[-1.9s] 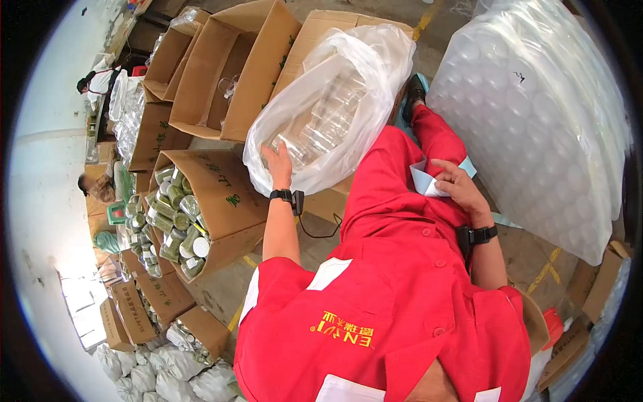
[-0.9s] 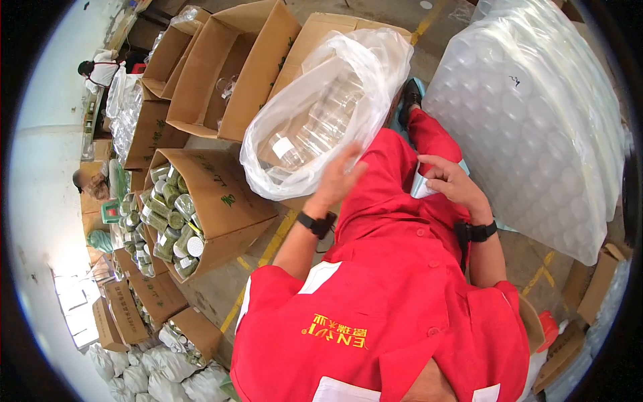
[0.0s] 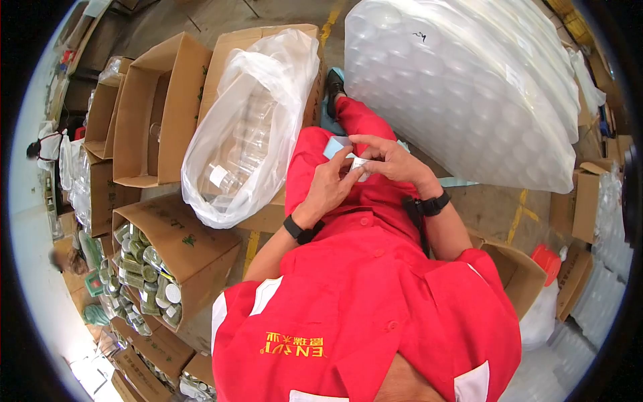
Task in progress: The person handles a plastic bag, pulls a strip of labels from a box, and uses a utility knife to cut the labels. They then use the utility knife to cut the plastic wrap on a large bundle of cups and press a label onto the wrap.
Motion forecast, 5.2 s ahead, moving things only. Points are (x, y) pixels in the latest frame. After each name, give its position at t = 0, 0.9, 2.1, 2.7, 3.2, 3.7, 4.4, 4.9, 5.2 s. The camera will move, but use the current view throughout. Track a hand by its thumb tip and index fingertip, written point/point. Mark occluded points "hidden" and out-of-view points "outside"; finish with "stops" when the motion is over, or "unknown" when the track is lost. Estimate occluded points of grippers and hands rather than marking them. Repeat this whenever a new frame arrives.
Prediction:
white label sticker: (359, 163) (235, 177) (245, 157) (239, 168) stops
white label sticker: hidden hidden hidden hidden (349, 170) (354, 168) (347, 171) (274, 164) (238, 157)
left hand: (359, 169)/(352, 147) (224, 181)/(207, 169) (251, 161)/(231, 157) (253, 187)/(243, 169) (334, 164)/(331, 133) (355, 173)/(345, 152) (344, 171)/(345, 156) (268, 173)/(261, 156) (231, 163)/(211, 147)

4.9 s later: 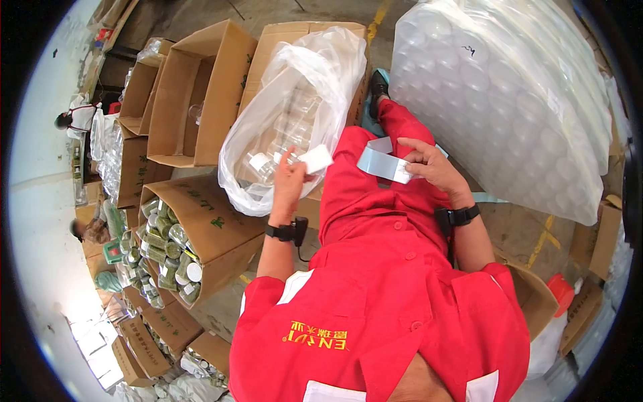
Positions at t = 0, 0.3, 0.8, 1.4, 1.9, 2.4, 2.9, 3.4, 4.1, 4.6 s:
blue-backed label strip: (388, 167) (382, 170) (385, 170) (385, 169) (383, 171) (382, 165) (388, 164) (391, 156) (395, 163) (401, 166)
white label sticker: (315, 159) (279, 147) (283, 144) (286, 132) (290, 122) stops
white label sticker: hidden hidden hidden hidden hidden hidden (389, 164) (400, 168) (350, 154) (290, 118)
left hand: (308, 168)/(302, 149) (271, 153)/(252, 135) (273, 142)/(252, 125) (281, 124)/(261, 112) (301, 135)/(293, 121) (330, 121)/(323, 104) (372, 150)/(375, 125) (404, 175)/(401, 155) (337, 153)/(334, 134) (279, 112)/(262, 96)

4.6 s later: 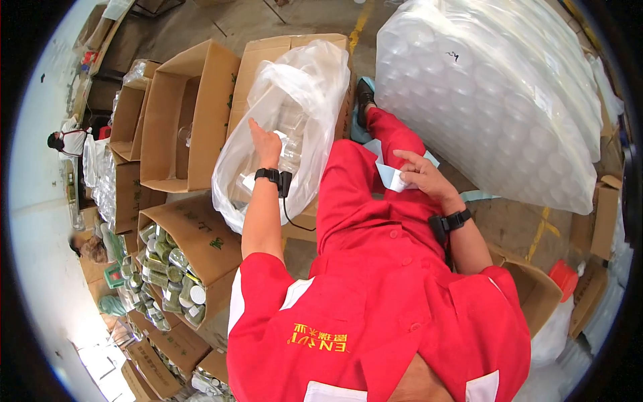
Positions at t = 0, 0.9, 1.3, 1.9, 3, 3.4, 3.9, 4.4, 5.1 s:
clear plastic jar: (251, 185) (251, 185) (251, 185) (251, 185) (251, 185) (251, 185) (258, 185) (260, 164) (250, 149)
clear plastic jar: (279, 172) (279, 172) (279, 172) (279, 172) (279, 172) (279, 172) (279, 172) (275, 156) (271, 139)
white label sticker: (249, 181) (249, 181) (249, 181) (249, 181) (249, 181) (249, 181) (254, 182) (259, 162) hidden
white label sticker: (279, 137) (281, 120) (281, 113) (282, 122) stops
left hand: (267, 132)/(249, 117) (276, 110)/(255, 112) (297, 121)/(284, 110) (291, 188)/(286, 182) (265, 184)/(276, 185) (291, 188)/(285, 186) (272, 185)/(273, 182) (272, 171)/(262, 168) (254, 167)/(248, 161)

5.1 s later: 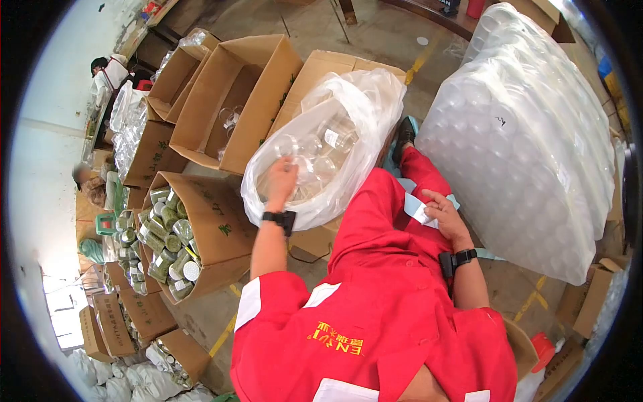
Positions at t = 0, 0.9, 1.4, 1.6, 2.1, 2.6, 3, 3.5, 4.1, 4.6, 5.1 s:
blue-backed label strip: (417, 209) (422, 210) (420, 210) (421, 210) (419, 211) (420, 207) (421, 202) (421, 205) (422, 203) (419, 203) (411, 227)
clear plastic jar: (286, 151) (216, 145) stops
clear plastic jar: (309, 148) (231, 119) (231, 119) (231, 119) (231, 119) (231, 119) (231, 119) (231, 119) (231, 119) (231, 119) hidden
clear plastic jar: (321, 168) (330, 135) (326, 135) (313, 139) (207, 97) hidden hidden hidden hidden hidden hidden
clear plastic jar: (339, 139) hidden hidden (336, 135) (293, 104) (252, 78) (252, 78) (252, 78) (252, 78) (252, 78) hidden
left hand: (293, 167)/(289, 160) (342, 142)/(335, 120) (332, 142)/(331, 125) (302, 139)/(307, 128) (272, 126)/(268, 111) (365, 125)/(369, 114) (370, 125)/(371, 111) (326, 176)/(329, 167) (374, 106)/(378, 92) (353, 130)/(350, 120) (407, 216)/(410, 184)
right hand: (427, 210)/(423, 193) (429, 210)/(426, 192) (427, 211)/(425, 194) (426, 210)/(423, 193) (425, 209)/(422, 192) (427, 206)/(424, 190) (428, 201)/(425, 186) (426, 203)/(423, 187) (427, 199)/(423, 184) (421, 200)/(417, 185) (416, 223)/(408, 196)

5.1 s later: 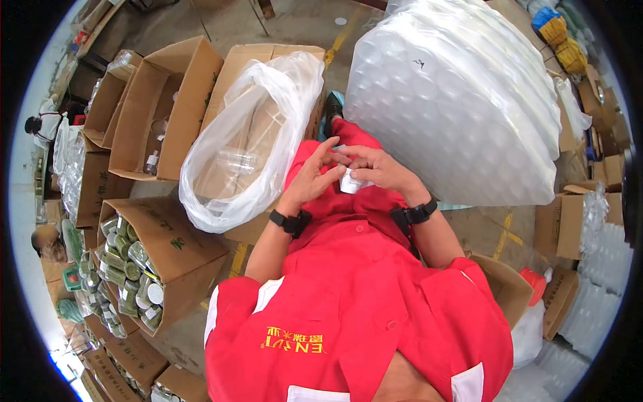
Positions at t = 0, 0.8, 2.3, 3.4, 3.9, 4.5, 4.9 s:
blue-backed label strip: (350, 181) (348, 167) (351, 178) (342, 176) stops
white label sticker: (351, 182) (347, 168) (352, 182) (226, 178) (222, 162) (213, 161) (235, 161)
left hand: (343, 171)/(339, 140) (337, 161)/(335, 145) (346, 180)/(347, 175) (222, 179)/(201, 178) (225, 162)/(205, 162) (209, 161)/(191, 153) (240, 163)/(223, 144)
right hand: (354, 175)/(340, 152) (356, 170)/(346, 147) (351, 175)/(341, 157) (360, 177)/(351, 159) stops

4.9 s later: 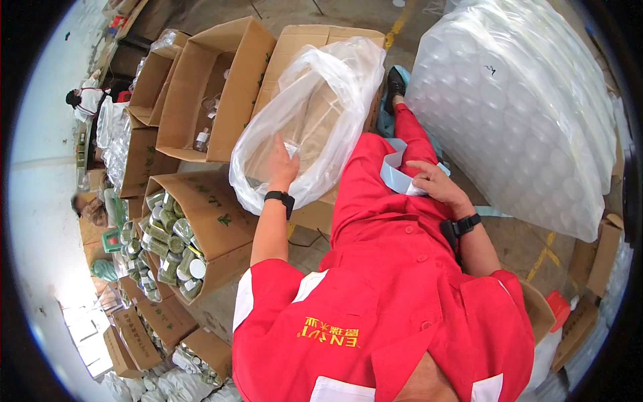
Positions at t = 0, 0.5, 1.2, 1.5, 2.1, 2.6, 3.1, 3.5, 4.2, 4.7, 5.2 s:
white translucent plastic bag: (309, 123) (309, 123) (309, 123) (309, 123) (301, 92) (378, 54) (393, 109) (364, 105) (442, 63) (385, 128) (377, 154)
blue-backed label strip: (398, 180) (398, 181) (397, 181) (397, 180) (394, 180) (466, 171) stops
clear plastic jar: (282, 151) (282, 153) (175, 111) (192, 113) hidden hidden hidden hidden hidden hidden hidden
white label sticker: (289, 150) (293, 149) (179, 109) hidden hidden hidden hidden hidden hidden hidden hidden
left hand: (294, 152)/(277, 131) (296, 154)/(284, 137) (196, 115)/(167, 110) (305, 147)/(281, 122) (295, 122)/(293, 115) (383, 195)/(399, 169) (404, 193)/(396, 139) (340, 121)/(328, 85) (440, 208)/(420, 103) (363, 157)/(358, 128) (379, 180)/(386, 110)
right hand: (415, 183)/(407, 165) (416, 184)/(408, 166) (414, 184)/(406, 166) (414, 184)/(406, 166) (410, 186)/(399, 167) (428, 122)/(461, 63) (419, 165)/(418, 174) (489, 134)/(505, 76) (497, 120)/(487, 75) (485, 116)/(537, 75) (400, 185)/(415, 119)

